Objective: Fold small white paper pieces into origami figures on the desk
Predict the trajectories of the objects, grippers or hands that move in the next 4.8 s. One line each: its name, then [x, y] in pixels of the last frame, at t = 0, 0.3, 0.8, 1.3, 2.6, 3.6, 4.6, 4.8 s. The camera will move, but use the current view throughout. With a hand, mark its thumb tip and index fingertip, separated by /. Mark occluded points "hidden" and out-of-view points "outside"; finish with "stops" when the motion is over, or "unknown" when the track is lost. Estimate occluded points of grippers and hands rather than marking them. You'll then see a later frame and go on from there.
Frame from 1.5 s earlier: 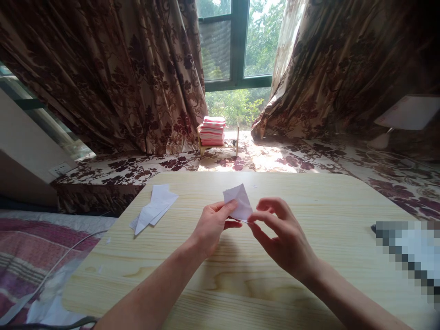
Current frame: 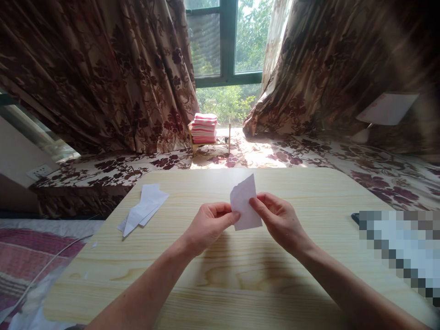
small white paper piece: [245, 204] [243, 208] [237, 217] [238, 222] [233, 223] [234, 223] [231, 226] [236, 224]
left hand: [244, 214]/[248, 212] [241, 210]/[241, 207] [230, 201]/[230, 210] [233, 206]/[233, 213] [233, 208]/[239, 209] [234, 209]/[239, 215] [236, 209]/[241, 217] [238, 212]/[243, 216]
right hand: [250, 199]/[247, 208] [247, 202]/[245, 212] [242, 209]/[243, 213] [243, 208]/[243, 214] [242, 214]/[241, 214] [244, 209]/[243, 213] stops

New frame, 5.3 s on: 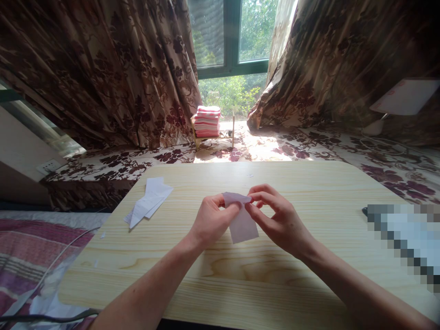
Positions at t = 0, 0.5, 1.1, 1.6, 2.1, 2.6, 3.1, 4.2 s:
small white paper piece: [241, 218] [244, 221] [246, 221] [243, 221] [240, 229] [240, 237] [236, 241] [239, 244]
left hand: [242, 204]/[249, 204] [242, 202]/[251, 208] [243, 205]/[245, 213] [241, 204]/[247, 211] [236, 218]/[239, 228] [233, 216]/[239, 219] [230, 220]/[236, 223] [232, 221]/[237, 229]
right hand: [248, 205]/[246, 207] [249, 208]/[244, 208] [250, 207]/[245, 207] [248, 208]/[245, 209] [250, 215]/[249, 221] [251, 222]/[244, 220] [253, 246]/[244, 244] [260, 246]/[255, 251]

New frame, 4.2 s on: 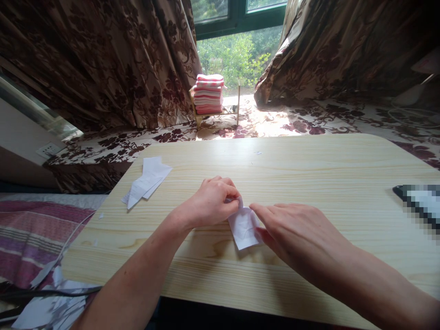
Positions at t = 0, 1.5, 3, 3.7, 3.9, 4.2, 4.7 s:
small white paper piece: [243, 225] [244, 227] [246, 192] [252, 199] [251, 201] [252, 203] [249, 206]
left hand: [236, 202]/[241, 210] [238, 205]/[240, 211] [246, 183]/[249, 180] [251, 195]/[261, 192] [248, 195]/[261, 194] [250, 197]/[263, 197] [252, 192]/[260, 199]
right hand: [268, 228]/[263, 234] [262, 228]/[255, 228] [258, 188]/[258, 194] [261, 181]/[259, 189] [261, 183]/[258, 190] [262, 183]/[260, 193] [261, 187]/[258, 197]

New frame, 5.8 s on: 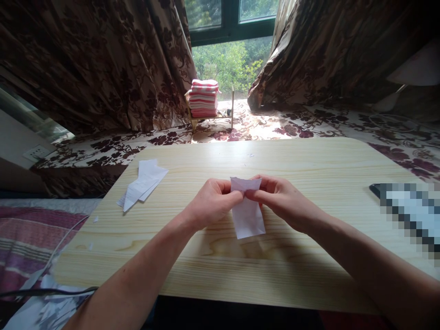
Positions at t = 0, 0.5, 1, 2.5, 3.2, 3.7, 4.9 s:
small white paper piece: [247, 208] [246, 202] [243, 200] [247, 211] stops
left hand: [245, 196]/[250, 201] [245, 191]/[245, 190] [242, 187]/[242, 186] [241, 214]/[242, 211] [240, 216]/[243, 209] [240, 215]/[242, 210] [239, 213]/[242, 202]
right hand: [247, 197]/[246, 195] [242, 190]/[236, 189] [250, 187]/[250, 189] [250, 196]/[251, 203] [246, 196]/[250, 204] [247, 197]/[251, 205] [251, 202]/[251, 205]

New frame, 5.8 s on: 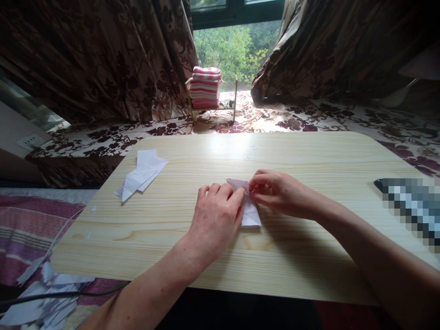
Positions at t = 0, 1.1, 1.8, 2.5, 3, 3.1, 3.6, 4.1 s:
left hand: [241, 205]/[243, 193] [243, 203]/[246, 195] [243, 204]/[244, 200] [242, 206]/[241, 202] [241, 206]/[241, 204] [241, 205]/[240, 204] [235, 200]/[237, 203] [233, 193]/[234, 189]

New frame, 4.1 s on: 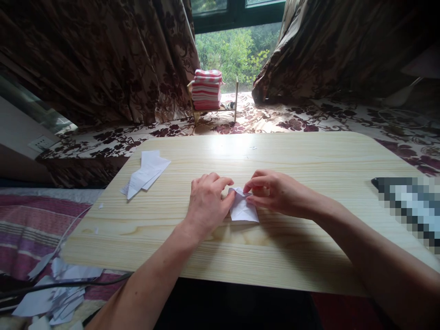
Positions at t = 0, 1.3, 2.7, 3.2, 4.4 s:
left hand: [232, 191]/[233, 187] [233, 195]/[235, 196] [236, 192]/[237, 193] [238, 193]/[239, 196] [229, 209]/[236, 201]
right hand: [248, 199]/[245, 198] [251, 192]/[249, 197] [251, 192]/[249, 197] [251, 193]/[248, 196] [266, 205]/[251, 201]

